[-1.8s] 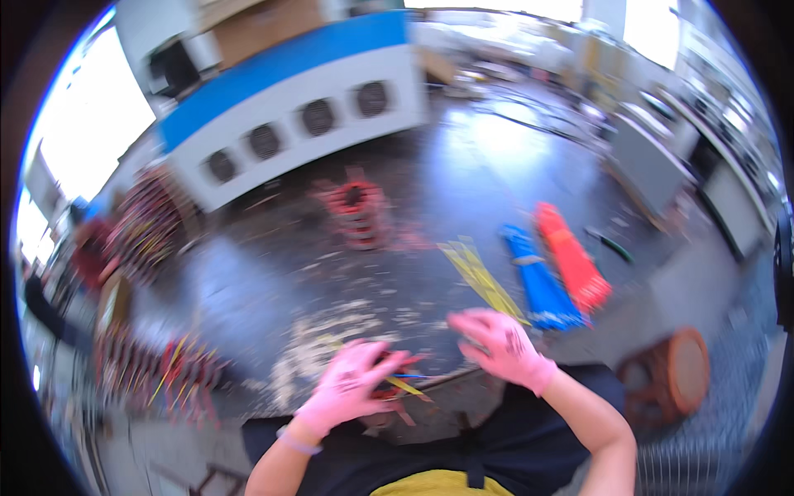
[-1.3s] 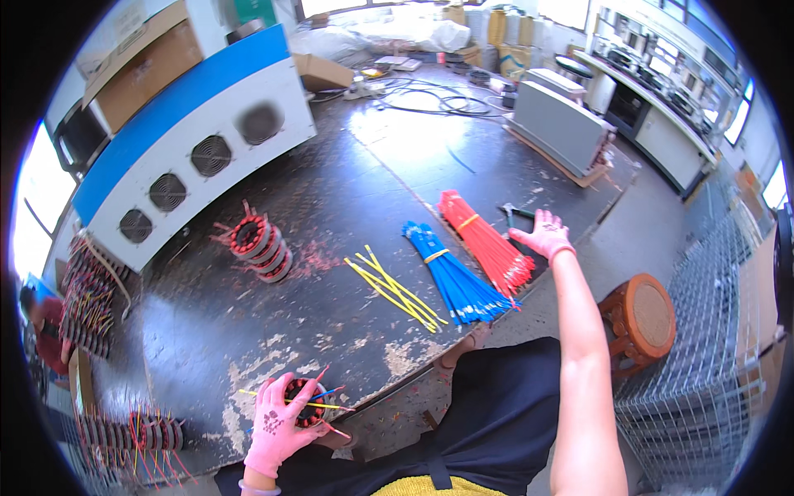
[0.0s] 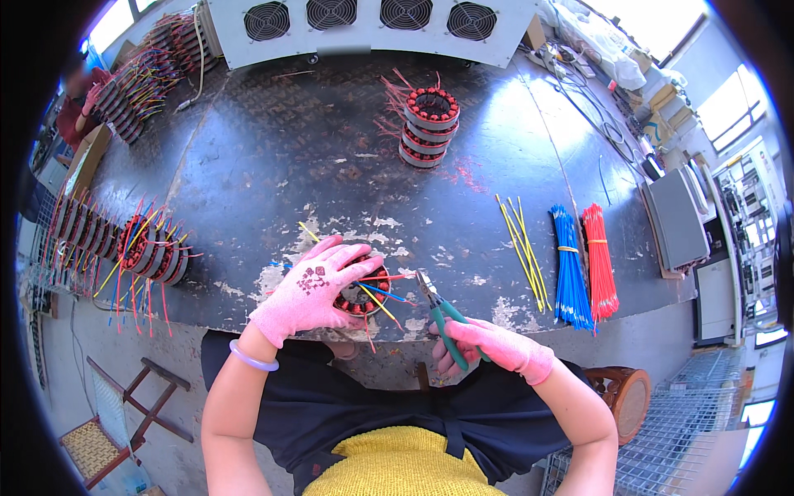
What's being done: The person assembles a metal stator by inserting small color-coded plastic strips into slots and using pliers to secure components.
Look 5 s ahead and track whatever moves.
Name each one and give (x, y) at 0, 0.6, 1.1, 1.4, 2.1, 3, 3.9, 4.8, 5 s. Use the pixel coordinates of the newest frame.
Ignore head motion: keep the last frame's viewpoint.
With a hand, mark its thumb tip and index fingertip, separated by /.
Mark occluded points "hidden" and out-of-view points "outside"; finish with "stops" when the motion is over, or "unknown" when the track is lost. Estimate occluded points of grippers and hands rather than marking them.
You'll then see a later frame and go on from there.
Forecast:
metal stator with red coils and colored leads: (361, 285) (362, 285) (365, 287) (366, 287) (363, 288) (358, 284) (356, 285) (331, 275) (327, 275)
green-handled pliers: (440, 312) (444, 306) (441, 313) (440, 310) (443, 318) (438, 319) (434, 315) (624, 260) (618, 261)
left hand: (358, 329)/(382, 258) (363, 326)/(376, 257) (366, 323)/(371, 255) (368, 323)/(372, 255) (375, 322)/(356, 251) (377, 311)/(338, 249) (378, 310)/(339, 250) (335, 303)/(313, 236) (336, 303)/(307, 240)
right hand: (445, 324)/(432, 337) (445, 313)/(434, 327) (446, 325)/(430, 340) (444, 317)/(428, 333) (452, 324)/(427, 340) (444, 325)/(423, 345) (436, 319)/(423, 336) (608, 267)/(629, 257) (613, 267)/(628, 259)

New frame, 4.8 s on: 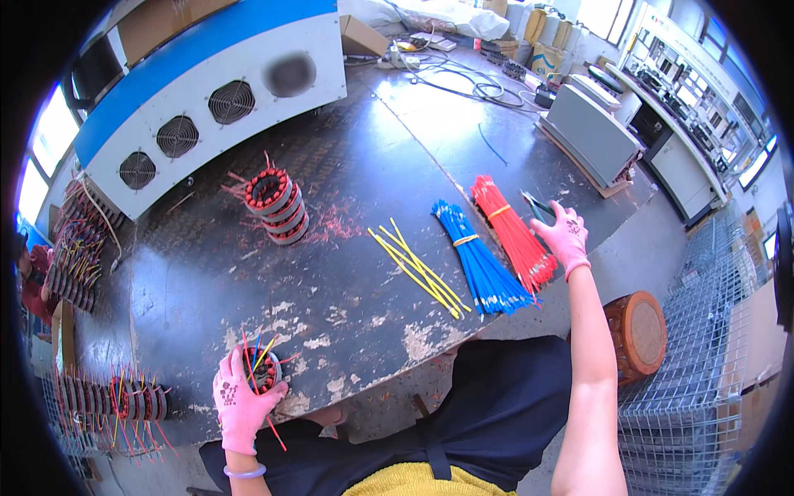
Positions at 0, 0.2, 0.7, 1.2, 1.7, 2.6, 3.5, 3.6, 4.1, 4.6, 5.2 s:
metal stator with red coils and colored leads: (259, 371) (256, 373) (203, 400) (94, 412) (116, 395) (109, 401) stops
metal stator with red coils: (268, 191) (268, 191) (268, 191) (268, 191) (268, 191) (248, 198) (311, 362) (322, 368) (325, 375) (312, 378) (302, 382)
thin yellow wire strip: hidden hidden hidden hidden hidden hidden hidden (412, 267) (420, 278) (457, 277) (275, 386)
left hand: (278, 390)/(234, 346) (278, 391)/(232, 350) (235, 405)/(184, 377) (119, 423)/(80, 390) (134, 411)/(101, 376) (288, 393)/(254, 361) (330, 387)/(329, 367) (332, 397)/(337, 381) (356, 401)/(351, 377) (333, 409)/(330, 391) (325, 377)/(320, 362)
right hand: (526, 226)/(547, 202) (535, 222)/(549, 204) (319, 359)/(290, 328) (282, 323)/(264, 288) (302, 364)/(277, 334) (272, 227)/(267, 207) (447, 310)/(462, 298) (443, 311)/(457, 303) (467, 310)/(472, 309) (505, 298)/(512, 293) (380, 377)/(380, 362)

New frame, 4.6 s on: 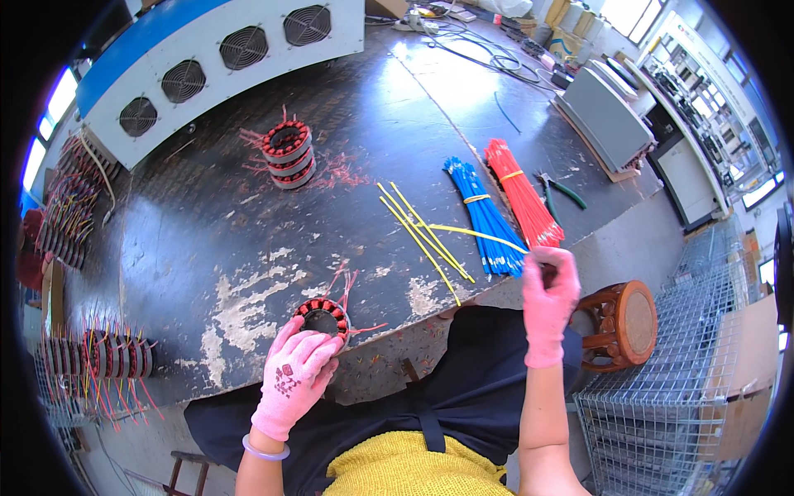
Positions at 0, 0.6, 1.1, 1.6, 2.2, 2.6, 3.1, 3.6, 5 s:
metal stator with red coils: (321, 325) (312, 325) (303, 335) stops
thin yellow wire strip: (478, 234) (280, 332) (298, 331) (306, 364) (307, 321) (302, 323) (303, 323) (310, 337) (314, 336)
left hand: (336, 363)/(337, 342) (335, 325)/(332, 308) (337, 326)/(341, 315) (335, 363)/(344, 351) (342, 319)/(345, 304) (339, 312)/(340, 297) (341, 313)/(340, 297) (357, 333)/(355, 322) (368, 337)/(366, 326)
right hand: (522, 261)/(531, 256) (392, 329)/(394, 312) (386, 356)/(390, 349) (390, 350)/(382, 339) (375, 354)/(379, 345) (349, 312)/(351, 321) (383, 325)/(379, 315) (381, 327)/(375, 315) (383, 322)/(385, 302)

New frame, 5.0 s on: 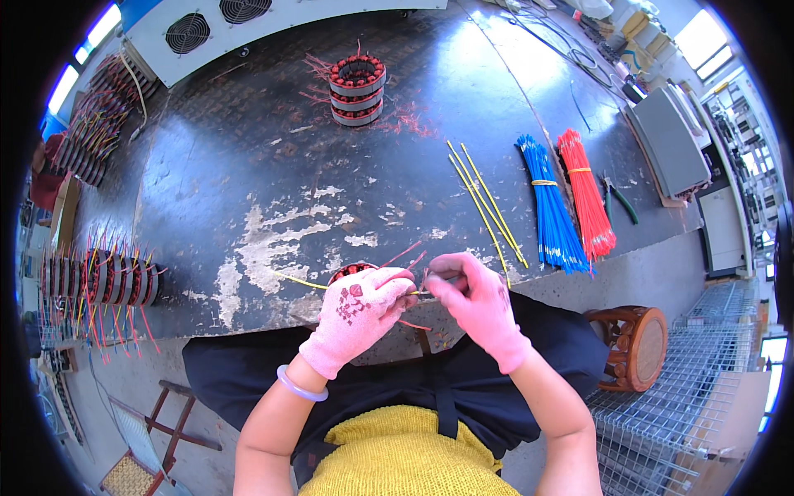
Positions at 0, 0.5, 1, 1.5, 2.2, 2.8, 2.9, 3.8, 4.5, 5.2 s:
metal stator with red coils: (357, 285) (357, 285) (357, 285) (357, 285) (357, 285) (357, 285) (357, 285) (357, 285) (357, 285) (386, 306)
thin yellow wire strip: (347, 290) (345, 291) (347, 291) (348, 292) (348, 291) (346, 294) (347, 294) (345, 291) (345, 293) (332, 295)
left hand: (407, 303)/(409, 290) (406, 300)/(408, 289) (406, 300)/(409, 291) (406, 303)/(410, 292) (407, 305)/(411, 294) (406, 307)/(410, 295) (406, 306)/(411, 294) (404, 308)/(410, 296) (408, 308)/(411, 299) (386, 293)/(395, 271)
right hand: (427, 290)/(433, 268) (422, 300)/(418, 277) (427, 309)/(427, 287) (425, 306)/(429, 284) (420, 294)/(422, 303) (426, 299)/(421, 317) (430, 308)/(431, 299) (425, 299)/(419, 316) (432, 308)/(435, 288) (428, 313)/(399, 299)

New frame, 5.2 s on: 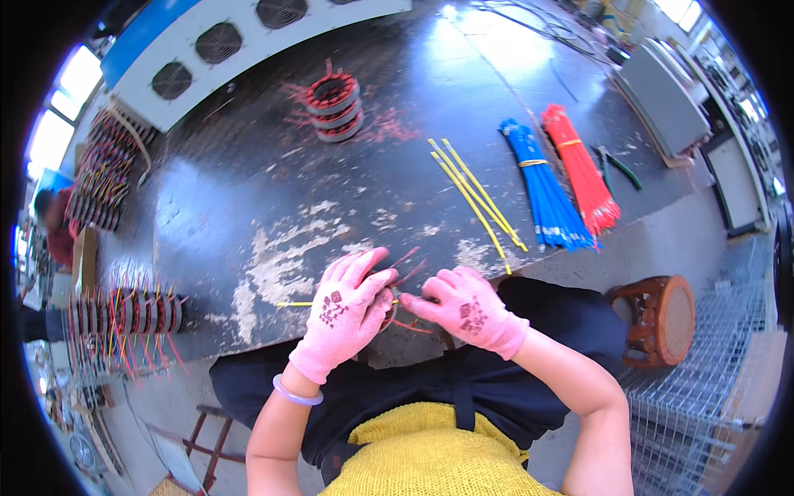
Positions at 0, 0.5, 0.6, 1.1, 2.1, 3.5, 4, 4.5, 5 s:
metal stator with red coils: (372, 306) (371, 298) (369, 298) (367, 298) (363, 290) stops
thin yellow wire strip: (337, 304) (354, 304) (354, 302) (351, 302) (350, 294) stops
thin blue wire strip: hidden hidden hidden (560, 196) (402, 315) (345, 297) stops
left hand: (385, 295)/(390, 273) (383, 289)/(387, 261) (383, 287)/(387, 261) (385, 290)/(387, 261) (438, 335)/(466, 317) (396, 280)/(394, 265) (403, 286)/(404, 274) (409, 291)/(406, 279) (412, 292)/(412, 281)
right hand: (432, 309)/(400, 299) (571, 236)/(587, 237) (564, 238)/(577, 238) (596, 243)/(603, 248) (506, 327)/(526, 318) (415, 284)/(414, 276) (427, 280)/(421, 269) (428, 274)/(422, 267) (437, 292)/(430, 262)

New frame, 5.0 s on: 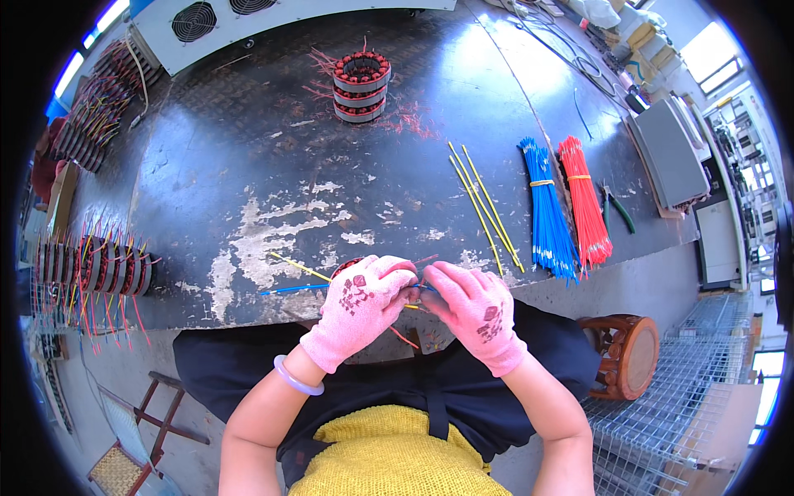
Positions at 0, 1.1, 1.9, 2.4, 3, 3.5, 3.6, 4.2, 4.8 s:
right hand: (430, 298)/(432, 267) (422, 295)/(423, 282) (430, 303)/(431, 287) (431, 305)/(432, 281) (456, 318)/(469, 309) (421, 309)/(425, 302) (427, 307)/(435, 294) (431, 308)/(435, 299) (438, 300)/(439, 292)

